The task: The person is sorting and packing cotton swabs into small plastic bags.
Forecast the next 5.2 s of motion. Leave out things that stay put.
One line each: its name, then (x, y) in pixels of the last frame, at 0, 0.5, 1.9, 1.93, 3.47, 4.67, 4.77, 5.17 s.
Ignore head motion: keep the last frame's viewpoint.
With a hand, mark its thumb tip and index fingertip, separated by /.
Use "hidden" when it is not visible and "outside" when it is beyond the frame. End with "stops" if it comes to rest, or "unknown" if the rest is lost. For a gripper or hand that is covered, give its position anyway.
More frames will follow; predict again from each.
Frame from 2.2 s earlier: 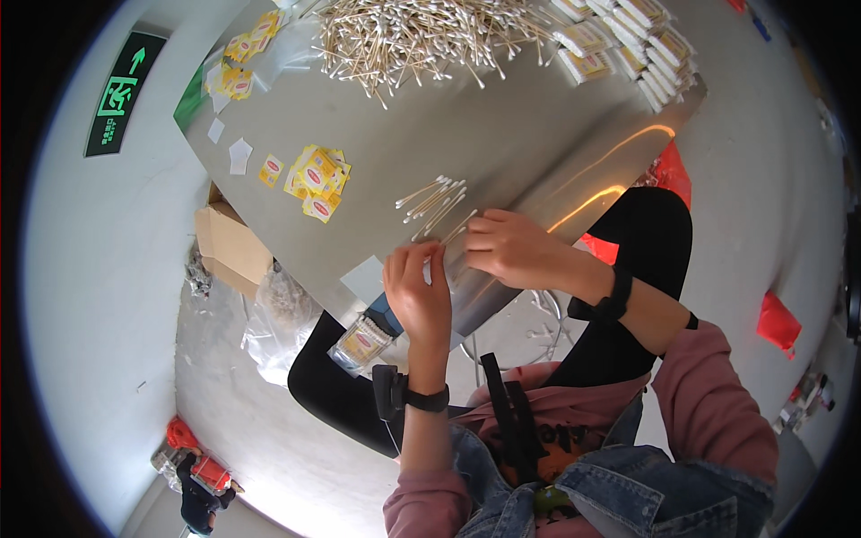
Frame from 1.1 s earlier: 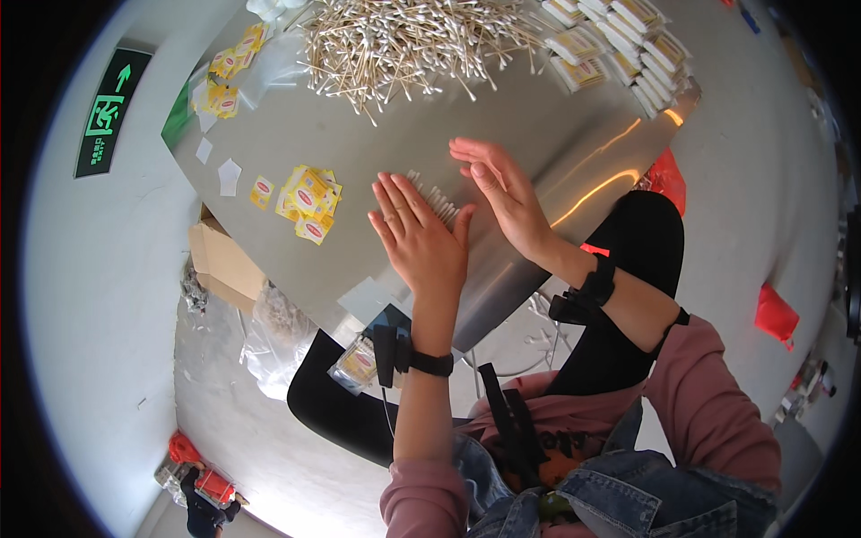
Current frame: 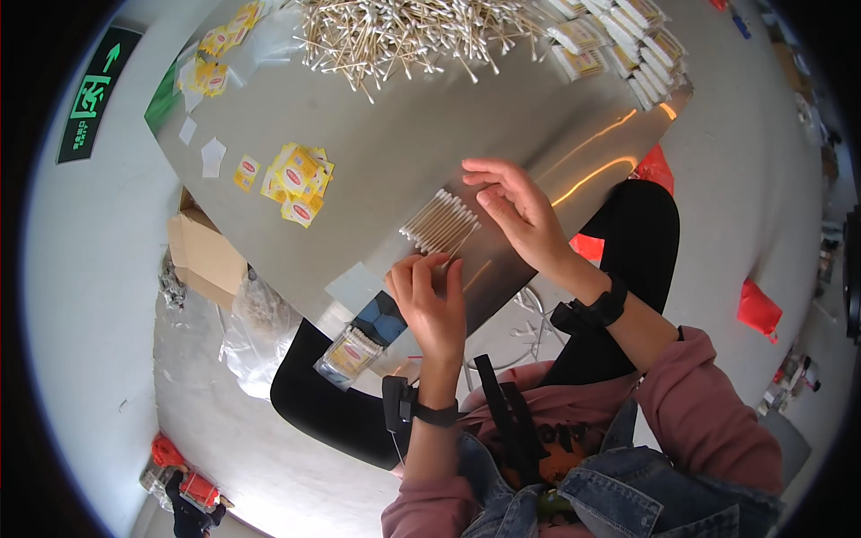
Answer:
left hand: (452, 260)/(440, 256) (454, 264)/(449, 264) (471, 257)/(389, 226) (481, 257)/(402, 222) unknown
right hand: (479, 196)/(469, 161) (498, 172)/(490, 149) (498, 172)/(481, 154) (494, 179)/(480, 165) (485, 219)/(478, 222) (477, 211)/(459, 208) stops

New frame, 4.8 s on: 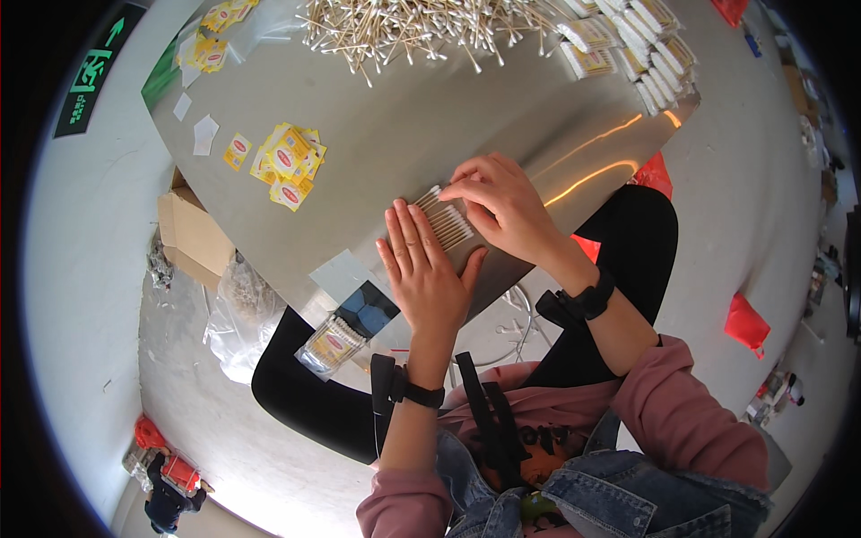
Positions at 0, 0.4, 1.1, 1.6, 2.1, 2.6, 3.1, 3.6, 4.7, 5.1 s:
right hand: (471, 202)/(453, 197) (470, 201)/(452, 196) (474, 187)/(453, 169) (471, 193)/(461, 175) (479, 211)/(469, 195) (484, 235)/(488, 233) (479, 235)/(487, 235) (468, 249)/(481, 242) (478, 222)/(485, 208) (481, 218)/(489, 204)

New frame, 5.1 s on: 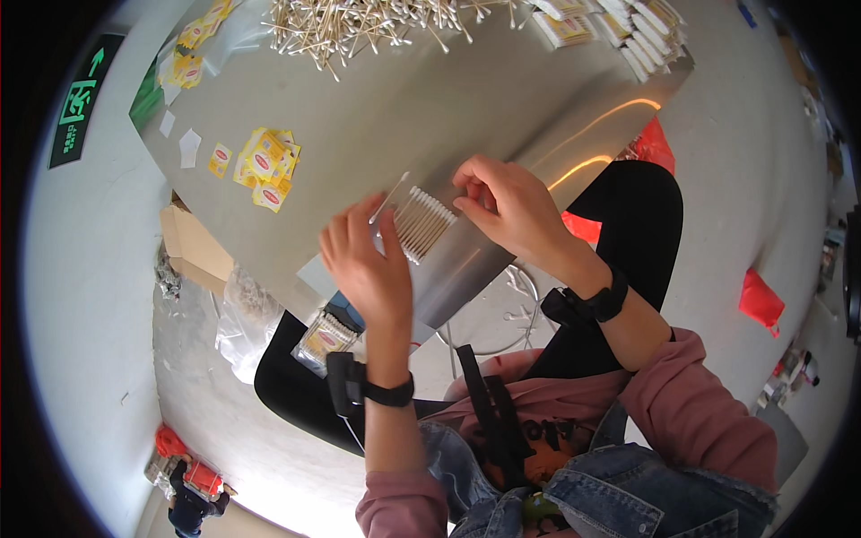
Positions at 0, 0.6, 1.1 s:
single cotton swab: (389, 198) (361, 134) (361, 134)
left hand: (386, 217)/(368, 191) (368, 184)/(359, 183) (392, 225)/(386, 224)
right hand: (464, 203)/(470, 187) (465, 181)/(464, 165) (458, 185)/(454, 170)

